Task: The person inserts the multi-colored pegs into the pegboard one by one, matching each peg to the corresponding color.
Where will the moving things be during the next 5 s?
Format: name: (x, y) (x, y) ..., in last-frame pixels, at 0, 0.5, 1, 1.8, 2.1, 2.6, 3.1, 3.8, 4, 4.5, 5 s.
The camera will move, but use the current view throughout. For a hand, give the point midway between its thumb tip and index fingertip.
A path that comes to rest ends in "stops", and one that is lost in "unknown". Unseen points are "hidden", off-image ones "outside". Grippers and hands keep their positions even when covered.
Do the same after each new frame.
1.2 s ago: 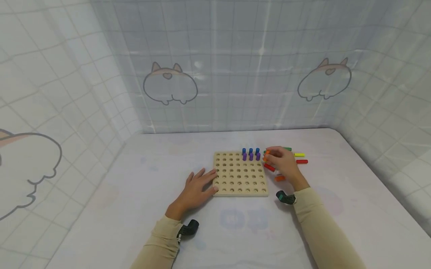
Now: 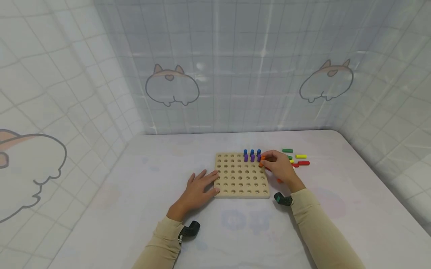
orange peg: (279, 181) (279, 181) (279, 181) (279, 181) (279, 181) (282, 176) (280, 177) (278, 169) (280, 165) (276, 160) (270, 158)
right hand: (257, 160) (256, 160) (256, 161) (276, 165) (281, 169) (279, 178) (276, 180) (274, 168) (275, 166) (270, 159) (265, 155)

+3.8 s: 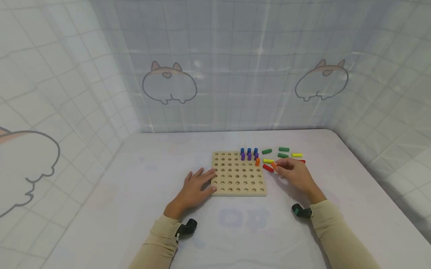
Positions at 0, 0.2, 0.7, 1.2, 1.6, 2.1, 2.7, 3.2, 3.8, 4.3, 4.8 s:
orange peg: (275, 167) (276, 163) (272, 159) (267, 157) (262, 151) (254, 155) (252, 159) (251, 160) stops
right hand: (270, 167) (271, 164) (266, 158) (261, 154) (255, 149) (248, 154) (245, 160) (245, 160) (256, 155) (278, 159) (277, 168)

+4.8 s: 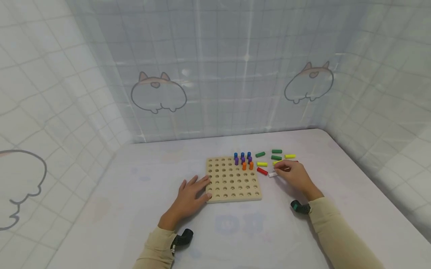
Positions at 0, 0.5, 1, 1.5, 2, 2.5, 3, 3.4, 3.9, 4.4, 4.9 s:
white peg: (273, 174) (271, 174) (271, 174) (272, 166) (270, 168) (262, 168) (256, 169) (255, 170) stops
right hand: (270, 170) (266, 176) (266, 177) (267, 167) (265, 165) (257, 165) (252, 168) (251, 169) stops

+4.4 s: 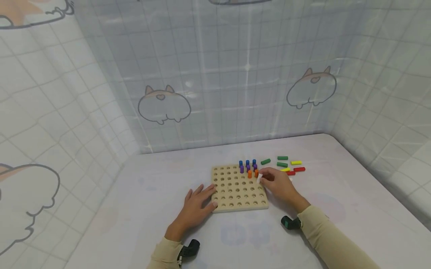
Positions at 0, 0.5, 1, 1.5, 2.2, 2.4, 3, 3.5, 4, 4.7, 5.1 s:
white peg: hidden hidden hidden (285, 179) (282, 178) (282, 177) (277, 167) (267, 166) (259, 166) (253, 174) (253, 175)
right hand: (254, 178) (256, 178) (274, 172) (283, 171) (279, 180) (279, 179) (272, 166) (262, 163) (254, 164) (248, 172) (247, 174)

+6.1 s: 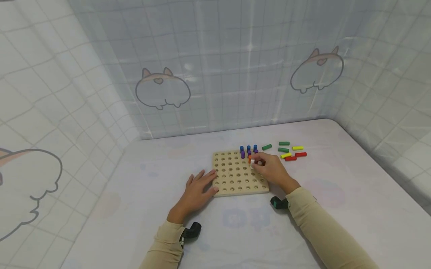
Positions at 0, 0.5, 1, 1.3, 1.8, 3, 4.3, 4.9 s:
red peg: (300, 155) (300, 155) (300, 155) (300, 155) (300, 155) (302, 153) (282, 161) (271, 166)
right hand: (246, 164) (248, 162) (271, 152) (291, 149) (301, 149) (297, 154) (276, 159) (266, 164)

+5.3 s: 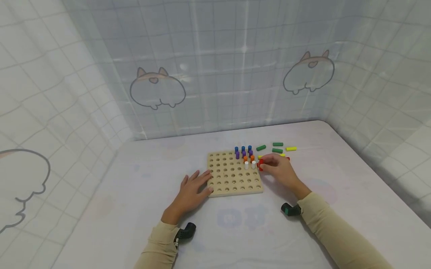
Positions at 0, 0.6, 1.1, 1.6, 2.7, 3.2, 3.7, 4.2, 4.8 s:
right hand: (256, 164) (252, 166) (252, 168) (251, 169) (284, 149) (281, 155) (280, 159) (278, 161) (278, 162)

